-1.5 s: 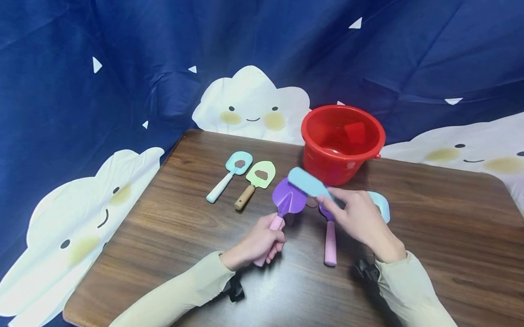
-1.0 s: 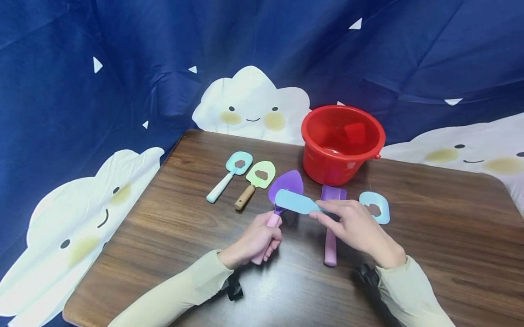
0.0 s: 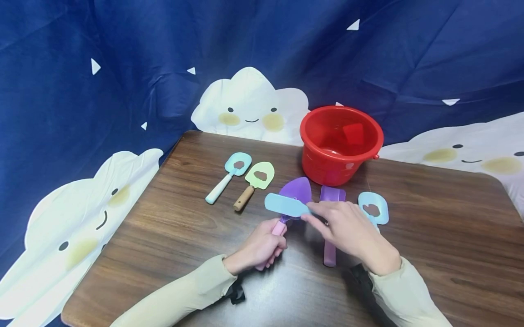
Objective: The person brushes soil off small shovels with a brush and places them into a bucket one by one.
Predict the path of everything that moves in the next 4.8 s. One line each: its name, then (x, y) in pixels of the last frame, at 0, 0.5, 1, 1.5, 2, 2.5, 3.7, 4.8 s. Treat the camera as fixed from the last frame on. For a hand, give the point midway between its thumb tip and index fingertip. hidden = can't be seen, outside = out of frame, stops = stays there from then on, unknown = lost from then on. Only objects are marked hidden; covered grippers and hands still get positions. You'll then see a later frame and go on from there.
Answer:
light blue brush: (292, 207) (321, 181) (304, 203) (323, 180) (293, 205) (301, 196) (315, 190) (303, 194)
right hand: (310, 214) (338, 198) (324, 212) (337, 190) (311, 213) (317, 207) (330, 200) (319, 204)

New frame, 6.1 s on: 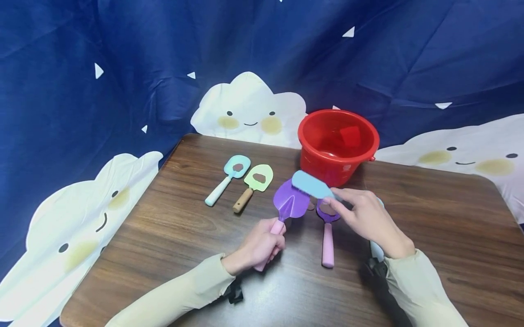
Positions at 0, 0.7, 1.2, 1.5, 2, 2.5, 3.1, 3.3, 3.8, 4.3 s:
light blue brush: (316, 187) (295, 202) (304, 204) (317, 195) (342, 187) (361, 194) (382, 199) (391, 201) (411, 206) (413, 205)
pointed purple shovel with pink handle: (281, 219) (285, 219) (285, 223) (288, 224) (294, 227) (290, 210) (305, 183) (309, 171) (320, 147) (326, 144)
left hand: (289, 243) (291, 243) (291, 245) (290, 246) (294, 249) (289, 229) (304, 199) (308, 182) (312, 162) (317, 157)
right hand: (332, 197) (315, 212) (322, 215) (333, 205) (358, 198) (377, 203) (399, 210) (410, 212) (432, 219) (435, 220)

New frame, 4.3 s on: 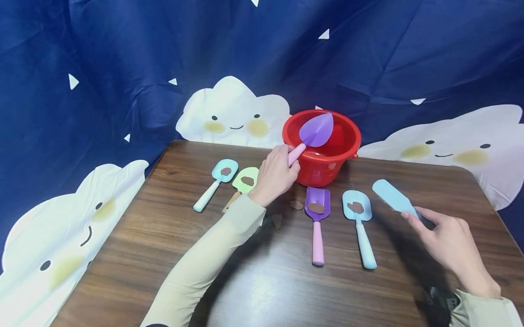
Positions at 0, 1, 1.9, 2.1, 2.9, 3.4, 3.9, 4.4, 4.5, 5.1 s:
light blue brush: (395, 199) (400, 198) (393, 203) (392, 204) (384, 206) (370, 202) (343, 201) (320, 215) (319, 215) (335, 202)
square purple shovel with pink handle: (317, 223) (317, 223) (317, 223) (316, 223) (310, 219) (306, 217) (303, 220) (304, 223) (304, 225) (306, 234)
left hand: (301, 157) (294, 169) (320, 237) (325, 242) (315, 234) (311, 234) (310, 243) (312, 246) (312, 248) (314, 256)
right hand: (416, 211) (420, 211) (414, 215) (412, 216) (402, 217) (386, 214) (362, 213) (337, 223) (336, 224) (350, 212)

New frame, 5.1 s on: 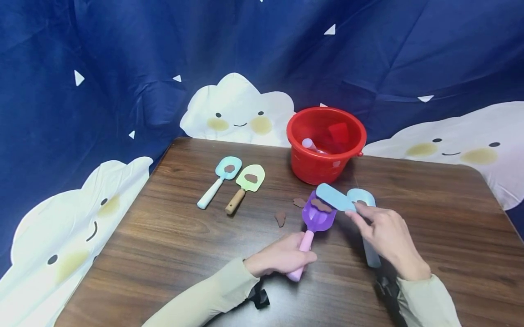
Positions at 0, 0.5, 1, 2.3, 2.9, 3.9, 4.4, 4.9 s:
light blue brush: (339, 200) (324, 215) (340, 200) (341, 200) (326, 220) (325, 219) (343, 199) (324, 222)
right hand: (355, 211) (344, 221) (356, 210) (357, 213) (345, 229) (343, 229) (361, 210) (344, 231)

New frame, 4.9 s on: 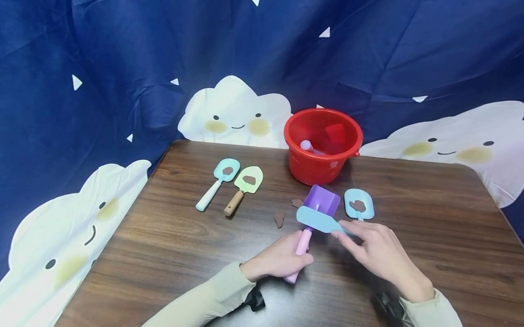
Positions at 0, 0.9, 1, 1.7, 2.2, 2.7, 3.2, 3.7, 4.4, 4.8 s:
light blue brush: (322, 222) (344, 197) (345, 196) (326, 218) (343, 198) (356, 195) (366, 191) (339, 210) (324, 222) (332, 206)
left hand: (314, 255) (317, 263) (317, 261) (313, 251) (313, 257) (317, 251) (313, 237) (310, 241) (312, 251) (312, 255)
right hand: (342, 230) (364, 209) (365, 207) (347, 227) (362, 210) (374, 206) (386, 202) (360, 221) (344, 232) (349, 218)

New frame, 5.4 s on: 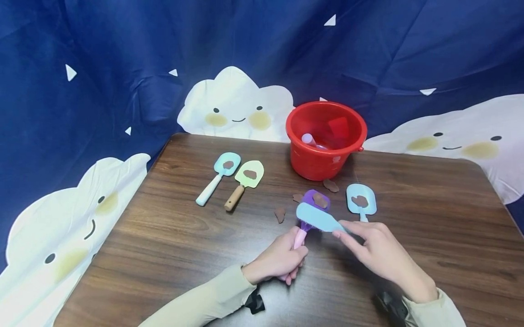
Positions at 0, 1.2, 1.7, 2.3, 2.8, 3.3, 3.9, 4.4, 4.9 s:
light blue brush: (321, 219) (321, 223) (342, 203) (315, 223) (337, 197) (316, 221) (338, 195) (323, 211) (326, 215)
right hand: (341, 229) (343, 231) (361, 214) (337, 232) (354, 209) (339, 228) (356, 208) (344, 221) (346, 226)

